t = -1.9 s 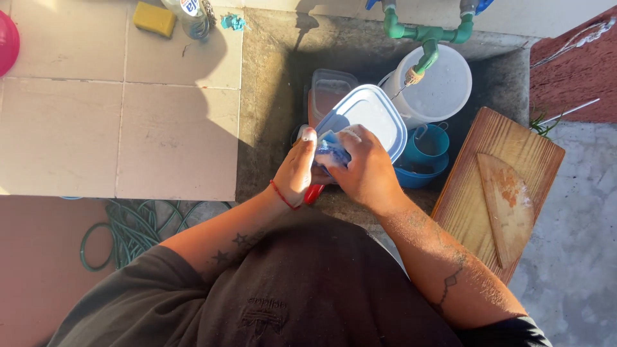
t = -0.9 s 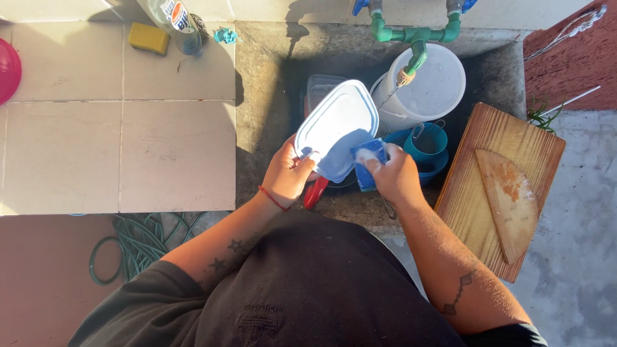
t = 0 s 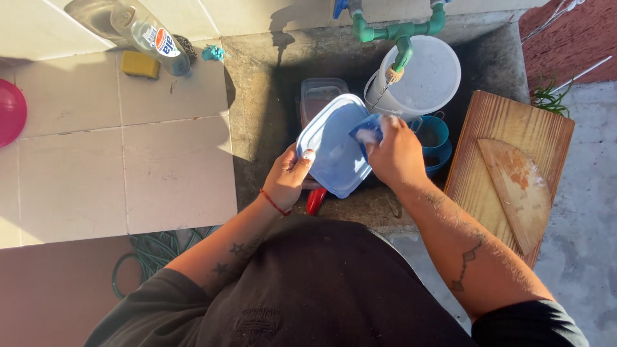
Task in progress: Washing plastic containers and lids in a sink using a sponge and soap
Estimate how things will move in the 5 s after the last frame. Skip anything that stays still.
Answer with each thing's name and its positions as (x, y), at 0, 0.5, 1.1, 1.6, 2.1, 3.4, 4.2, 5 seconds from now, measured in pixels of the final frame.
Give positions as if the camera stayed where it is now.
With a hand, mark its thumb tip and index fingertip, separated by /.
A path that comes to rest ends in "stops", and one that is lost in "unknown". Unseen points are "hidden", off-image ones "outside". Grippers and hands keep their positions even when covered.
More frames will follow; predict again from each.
light blue plastic lid: (337, 145) (347, 141) (368, 95) (391, 84) (367, 97) (425, 67) (388, 110) (410, 95)
blue sponge: (368, 131) (374, 122) (432, 204) (465, 210) (461, 198) (457, 207) (453, 193) (494, 213)
left hand: (308, 149)/(311, 140) (318, 142)/(323, 144) (331, 103)/(328, 104) (348, 93)/(355, 99) (336, 87)/(334, 90) (379, 73)/(381, 70) (350, 91)/(352, 104) (369, 96)/(371, 96)
right hand: (359, 138)/(374, 124) (367, 134)/(380, 125) (429, 200)/(439, 203) (459, 204)/(467, 210) (452, 195)/(461, 193) (454, 208)/(458, 201) (449, 194)/(451, 185) (495, 214)/(494, 202)

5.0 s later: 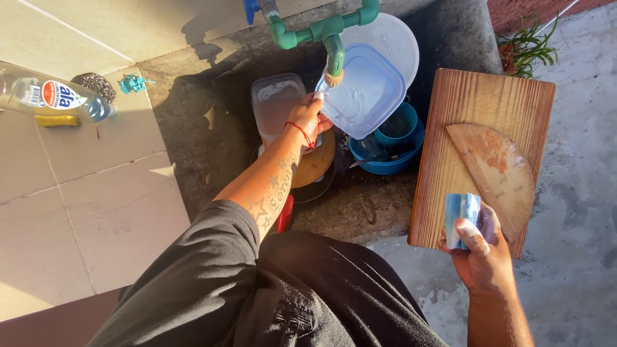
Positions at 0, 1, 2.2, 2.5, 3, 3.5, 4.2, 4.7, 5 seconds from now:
light blue plastic lid: (361, 91) (314, 134) (68, 200) outside outside outside stops
blue sponge: (466, 220) (435, 204) (347, 229) (347, 231) (352, 237) (386, 216) (426, 209) (402, 205) (312, 185)
large clear plastic container: (279, 104) (279, 104) (279, 104) (279, 104) (279, 104) (279, 104) (282, 104) (272, 115) (281, 130)
left hand: (320, 94)/(325, 92) (295, 108)/(291, 114) (58, 235)/(72, 238) (2, 236)/(15, 243) outside (188, 150)/(189, 145) (269, 145)/(285, 136) (282, 138)/(284, 135) (295, 150)/(293, 148)
right hand: (464, 224)/(466, 203) (430, 212)/(431, 189) (334, 238)/(349, 205) (333, 240)/(346, 201) (340, 251)/(356, 213) (375, 229)/(390, 199) (417, 221)/(440, 197) (388, 224)/(410, 193) (315, 205)/(312, 171)

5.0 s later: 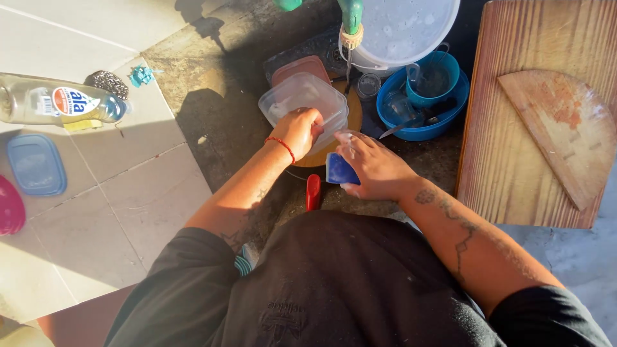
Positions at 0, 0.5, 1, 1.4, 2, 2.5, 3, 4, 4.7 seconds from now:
blue sponge: (341, 169) (320, 169) (328, 173) (363, 150) (306, 190) (332, 150) (267, 182) (287, 167) (252, 152)
large clear plastic container: (303, 108) (289, 115) (285, 117) (273, 120) (280, 145) (275, 139) (280, 147) (271, 156) (252, 151)
shallow clear plastic container: (323, 130) (312, 136) (313, 147) (309, 80) stops
left hand: (319, 129)/(318, 126) (297, 136)/(301, 133) (291, 132)/(291, 129) (268, 141)/(274, 136) (245, 146)/(232, 131) (250, 176)/(247, 148) (221, 178)/(219, 157) (201, 183)/(203, 166) (201, 170)/(195, 147)
right hand: (346, 190)/(339, 153) (326, 189)/(321, 155) (341, 193)/(332, 162) (355, 171)/(362, 130) (304, 217)/(298, 171) (324, 159)/(346, 125) (280, 190)/(273, 173) (299, 173)/(299, 169) (254, 177)/(250, 155)

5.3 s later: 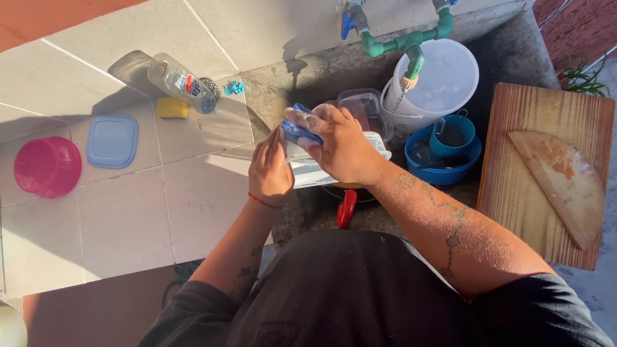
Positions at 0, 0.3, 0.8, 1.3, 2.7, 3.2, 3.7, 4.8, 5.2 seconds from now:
blue sponge: (301, 126) (356, 128) (333, 116) (323, 137) (545, 205) (525, 197) (522, 183) stops
large clear plastic container: (328, 161) (302, 156) (315, 105) (273, 140) (378, 111) (376, 127) (355, 131) (346, 135) (342, 142)
left hand: (279, 151)/(284, 127) (243, 145)/(246, 125) (291, 138)/(291, 130) (311, 133)/(306, 133) (343, 129)/(341, 125) (339, 138)/(345, 143) (321, 148)/(313, 141) (311, 147)/(306, 139) (308, 154)/(302, 148)
right hand: (308, 140)/(294, 116) (356, 138)/(346, 115) (349, 125)/(340, 103) (318, 144)/(322, 122) (544, 216)/(563, 196) (502, 209)/(547, 185) (452, 143)/(444, 140) (392, 91)/(392, 97) (389, 104)/(393, 104)

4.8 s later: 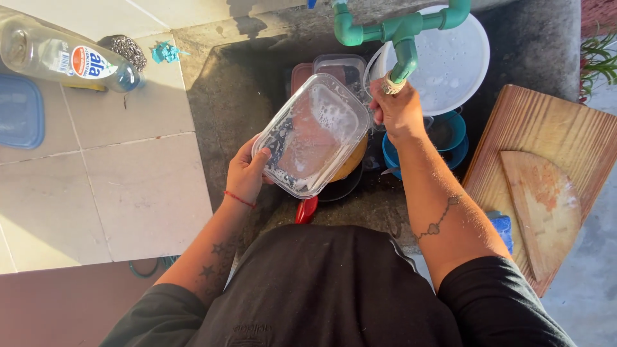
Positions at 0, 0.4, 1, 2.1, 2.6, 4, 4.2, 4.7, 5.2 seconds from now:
large clear plastic container: (311, 136) (306, 143) (326, 135) (406, 118) (418, 92) (386, 137) (390, 153) (356, 132) (356, 92)
left hand: (266, 150)/(262, 135) (262, 157)/(257, 144) (278, 146)/(275, 134) (353, 143)/(346, 133) (349, 100)/(349, 75) (322, 139)/(321, 127) (324, 135)/(330, 129) (309, 118)/(307, 123) (299, 95)/(297, 88)
right hand: (376, 85)/(375, 92) (371, 98)/(376, 99) (388, 102)/(387, 104) (479, 143)/(481, 124) (461, 132)/(486, 111) (451, 150)/(456, 134) (429, 187)/(447, 140) (418, 128)/(407, 132) (421, 87)/(413, 85)

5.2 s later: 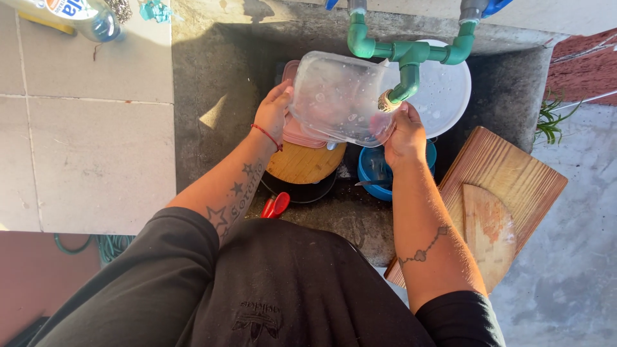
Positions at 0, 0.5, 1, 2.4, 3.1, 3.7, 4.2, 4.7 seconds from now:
large clear plastic container: (345, 99) (349, 85) (371, 123) (316, 109) (331, 76) (411, 113) (395, 155) (340, 122)
left hand: (290, 88)/(288, 81) (288, 83)/(288, 73) (320, 117)/(318, 109) (278, 107)/(279, 62) (279, 90)/(272, 66) (342, 105)/(344, 83) (332, 130)/(337, 124) (295, 114)/(297, 99)
right hand: (405, 108)/(398, 104) (408, 100)/(406, 90) (435, 131)/(426, 127) (357, 135)/(349, 129) (395, 99)/(399, 83) (461, 144)/(480, 123) (452, 172)/(455, 161) (386, 159)/(391, 141)

